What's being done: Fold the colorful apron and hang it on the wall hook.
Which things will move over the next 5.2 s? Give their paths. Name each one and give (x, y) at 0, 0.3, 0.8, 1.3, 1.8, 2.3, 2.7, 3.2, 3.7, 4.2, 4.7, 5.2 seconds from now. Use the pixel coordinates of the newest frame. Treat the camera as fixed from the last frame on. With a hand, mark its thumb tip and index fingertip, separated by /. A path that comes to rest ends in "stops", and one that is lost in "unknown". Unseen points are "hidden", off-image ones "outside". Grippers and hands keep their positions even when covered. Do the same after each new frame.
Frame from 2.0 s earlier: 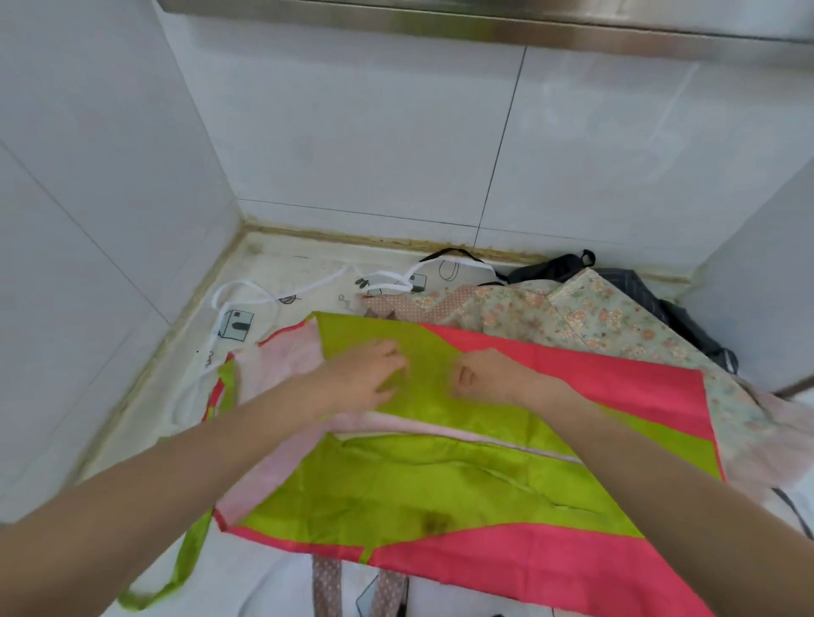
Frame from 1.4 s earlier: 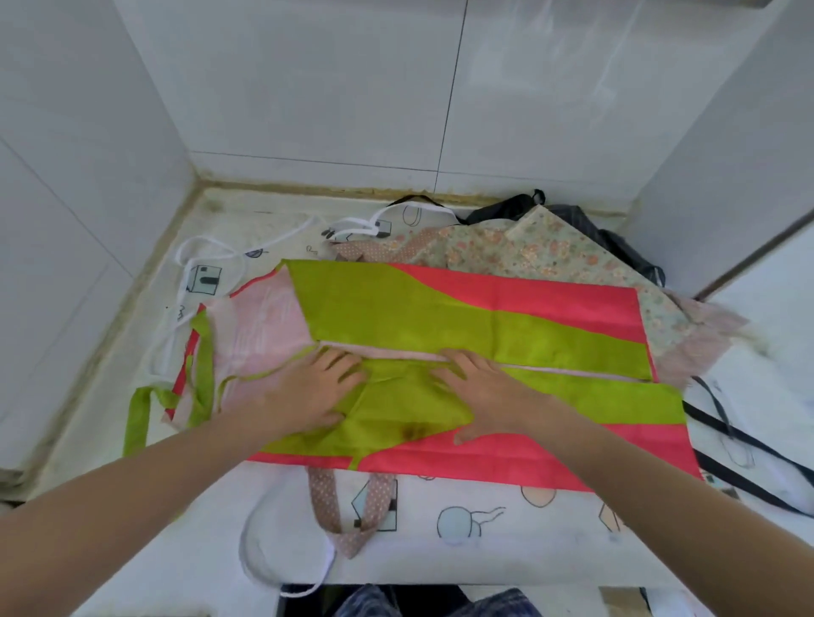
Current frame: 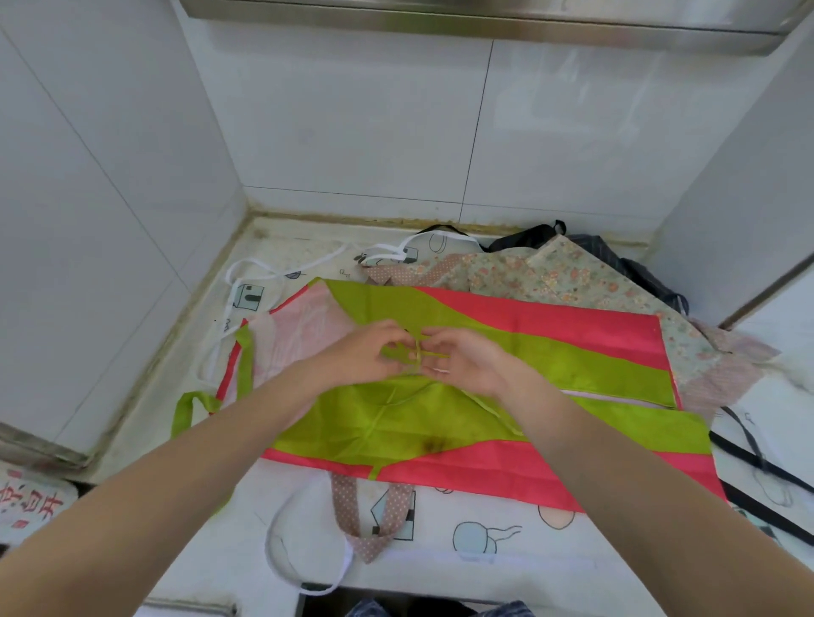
red and green apron: (464, 394) (458, 390) (458, 388) (457, 387) (459, 387) (458, 388) (466, 363) (458, 338) (457, 342) (457, 341) (461, 340) (466, 346)
left hand: (410, 365)/(415, 351) (384, 359)/(393, 349) (352, 367)/(361, 352) (349, 356)/(352, 355) (365, 374)/(368, 362) (379, 448)/(411, 392) (350, 338)/(356, 344) (371, 284)/(371, 288) (395, 287)/(392, 295) (400, 290)/(401, 292) (400, 284)/(404, 285) (414, 287)/(415, 293)
right hand: (424, 346)/(414, 333) (437, 336)/(431, 330) (464, 406)/(473, 376) (505, 374)/(499, 367) (468, 429)/(482, 416) (482, 499)/(473, 416) (544, 417)/(553, 420) (530, 309)/(524, 301) (518, 313)/(522, 312) (520, 309)/(520, 310) (473, 297)/(476, 298) (427, 292)/(424, 287)

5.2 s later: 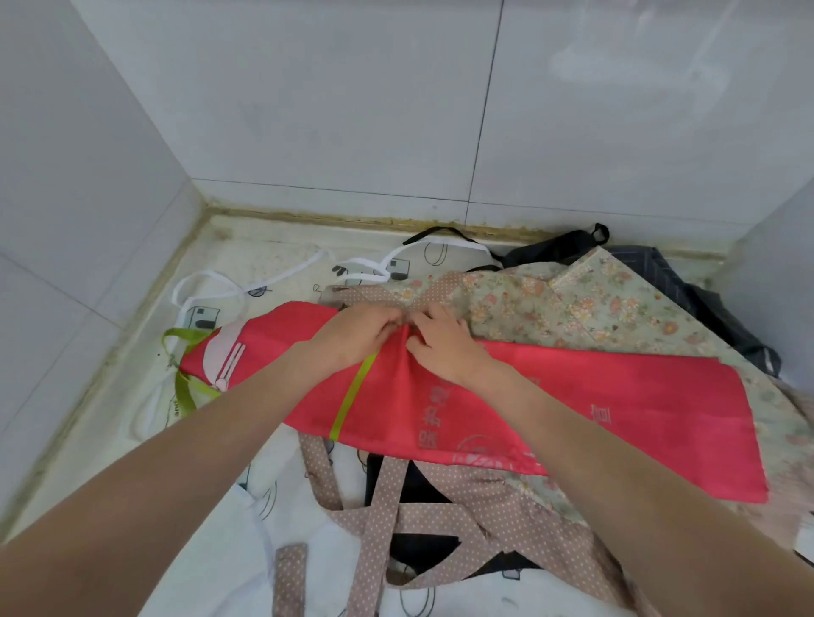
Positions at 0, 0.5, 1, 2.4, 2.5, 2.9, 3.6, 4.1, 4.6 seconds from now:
red and green apron: (458, 407) (436, 411) (446, 417) (455, 421) (446, 419) (392, 458) (399, 479) (398, 505) (401, 520)
left hand: (393, 325)/(395, 331) (312, 320)/(297, 329) (398, 414)/(395, 371) (299, 440)/(329, 417) (287, 384)/(311, 358) (344, 467)/(368, 441) (405, 578)/(403, 527) outside outside
right hand: (408, 334)/(408, 321) (420, 343)/(402, 327) (400, 355)/(393, 331) (525, 370)/(523, 372) (512, 372)/(516, 388) (443, 402)/(435, 408) (478, 559)/(510, 572) (529, 608)/(523, 559) (534, 611)/(526, 596)

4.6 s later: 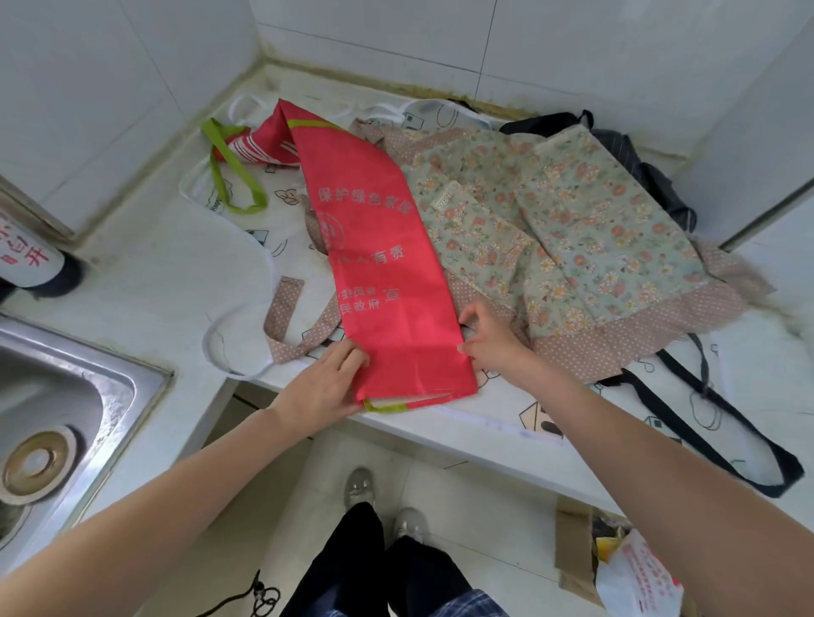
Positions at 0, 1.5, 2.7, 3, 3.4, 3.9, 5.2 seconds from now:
red and green apron: (379, 248) (368, 237) (352, 242) (344, 253) (343, 256) (338, 257) (331, 241)
left hand: (372, 398)/(365, 366) (353, 331)/(362, 327) (327, 322)/(316, 331) (320, 340)/(317, 297) (330, 367)/(337, 330) (333, 380)/(332, 317) (313, 349)/(320, 290)
right hand: (462, 347)/(458, 324) (412, 336)/(423, 333) (422, 291)/(428, 321) (416, 303)/(423, 313) (414, 302)/(422, 310) (412, 363)/(395, 306) (424, 326)/(386, 285)

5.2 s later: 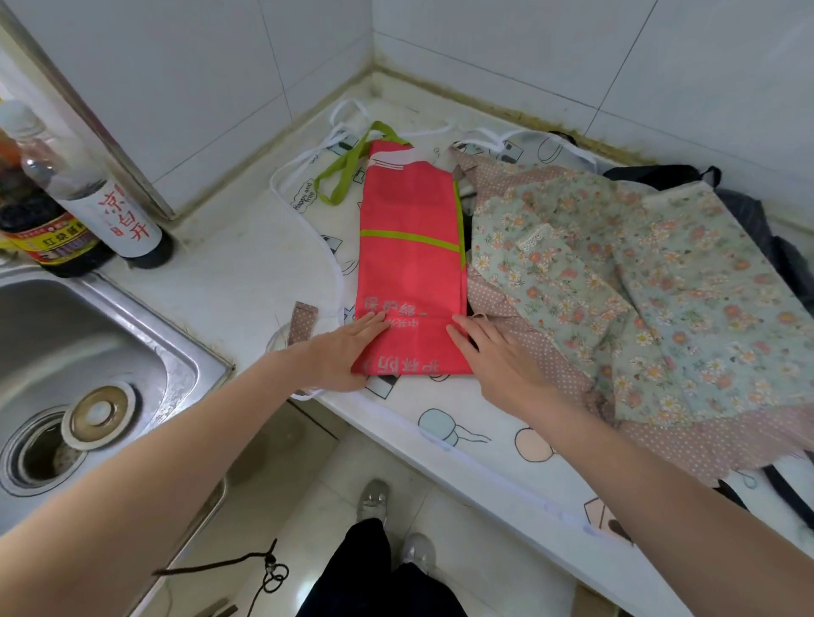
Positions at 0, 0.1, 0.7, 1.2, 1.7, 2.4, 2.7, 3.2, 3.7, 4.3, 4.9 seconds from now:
red and green apron: (410, 265) (410, 264) (411, 237) (408, 239) (409, 236) (422, 237) (422, 235) (422, 233) (411, 244) (411, 253) (404, 248)
left hand: (370, 371)/(388, 312) (367, 375)/(386, 312) (370, 286)/(363, 295) (350, 308)/(377, 277) (393, 274)/(386, 255) (421, 283)/(422, 247) (417, 281)/(422, 249) (356, 268)/(382, 262) (372, 289)/(357, 293) (373, 252)/(371, 226) (368, 260)/(375, 261)
right hand: (487, 371)/(455, 320) (478, 367)/(450, 319) (463, 294)/(461, 313) (462, 287)/(471, 287) (448, 246)/(458, 232) (464, 291)/(462, 253) (447, 305)/(438, 282) (435, 311)/(426, 273) (427, 279)/(435, 277) (420, 290)/(451, 290) (410, 293)/(421, 251)

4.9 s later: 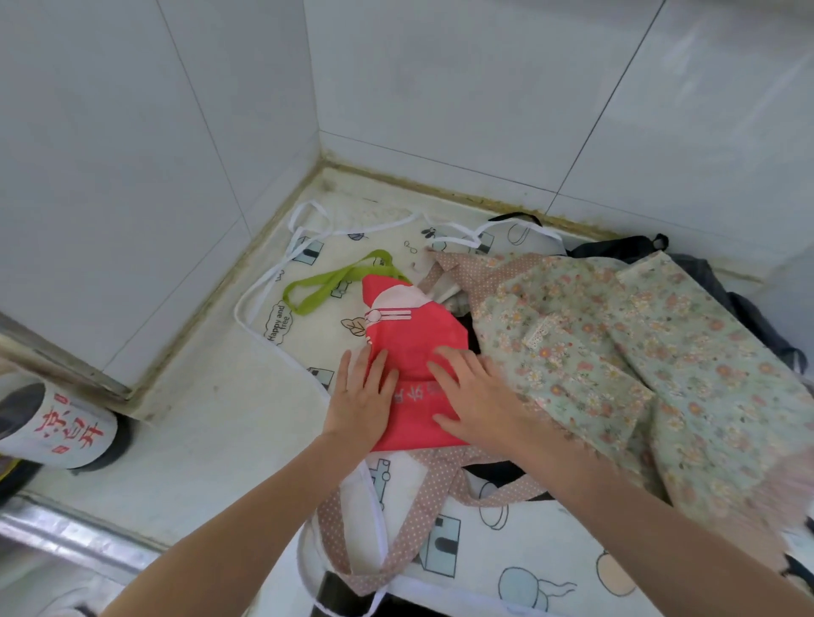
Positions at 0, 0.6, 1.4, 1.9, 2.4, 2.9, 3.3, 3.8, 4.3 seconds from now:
red and green apron: (415, 369) (413, 357) (402, 370) (400, 376) (418, 408) (413, 414) (424, 406) (452, 377) (476, 326)
left hand: (381, 393)/(380, 383) (378, 401)/(379, 380) (365, 376)/(389, 351) (395, 399)/(390, 382) (396, 388)/(398, 370) (396, 396)/(387, 374) (400, 399)/(399, 368) (430, 365)/(427, 341) (435, 300)/(454, 276)
right hand: (436, 421)/(435, 369) (439, 399)/(450, 396) (428, 395)/(416, 364) (428, 406)/(419, 390) (403, 348)/(394, 342) (382, 350)/(393, 333) (421, 306)/(429, 302) (515, 210)/(535, 215) (658, 128)/(647, 155)

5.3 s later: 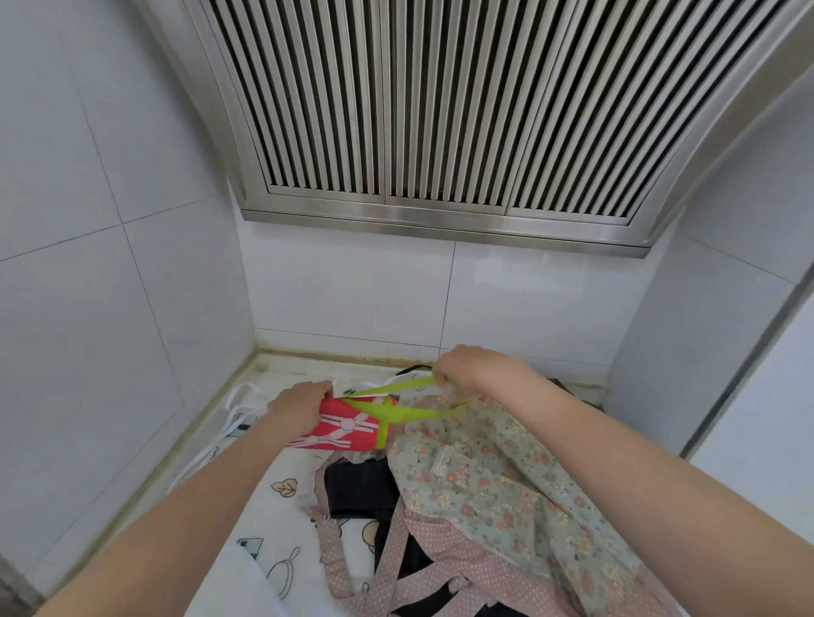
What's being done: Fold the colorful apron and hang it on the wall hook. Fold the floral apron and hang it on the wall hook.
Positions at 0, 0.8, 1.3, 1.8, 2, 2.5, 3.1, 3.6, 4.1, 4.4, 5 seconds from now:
red and green apron: (341, 425) (406, 312) (424, 377) (466, 394) (524, 386) (768, 373) outside outside outside outside outside
left hand: (310, 406)/(326, 401) (397, 332)/(410, 320) (406, 369)/(412, 365) (464, 364)/(461, 369) (526, 351)/(530, 366) (733, 342)/(722, 324) outside outside outside outside outside
right hand: (453, 394)/(448, 383) (493, 278)/(482, 283) (440, 332)/(437, 319) (455, 328)/(468, 359) (524, 316)/(533, 332) (772, 301)/(767, 329) outside outside outside outside outside

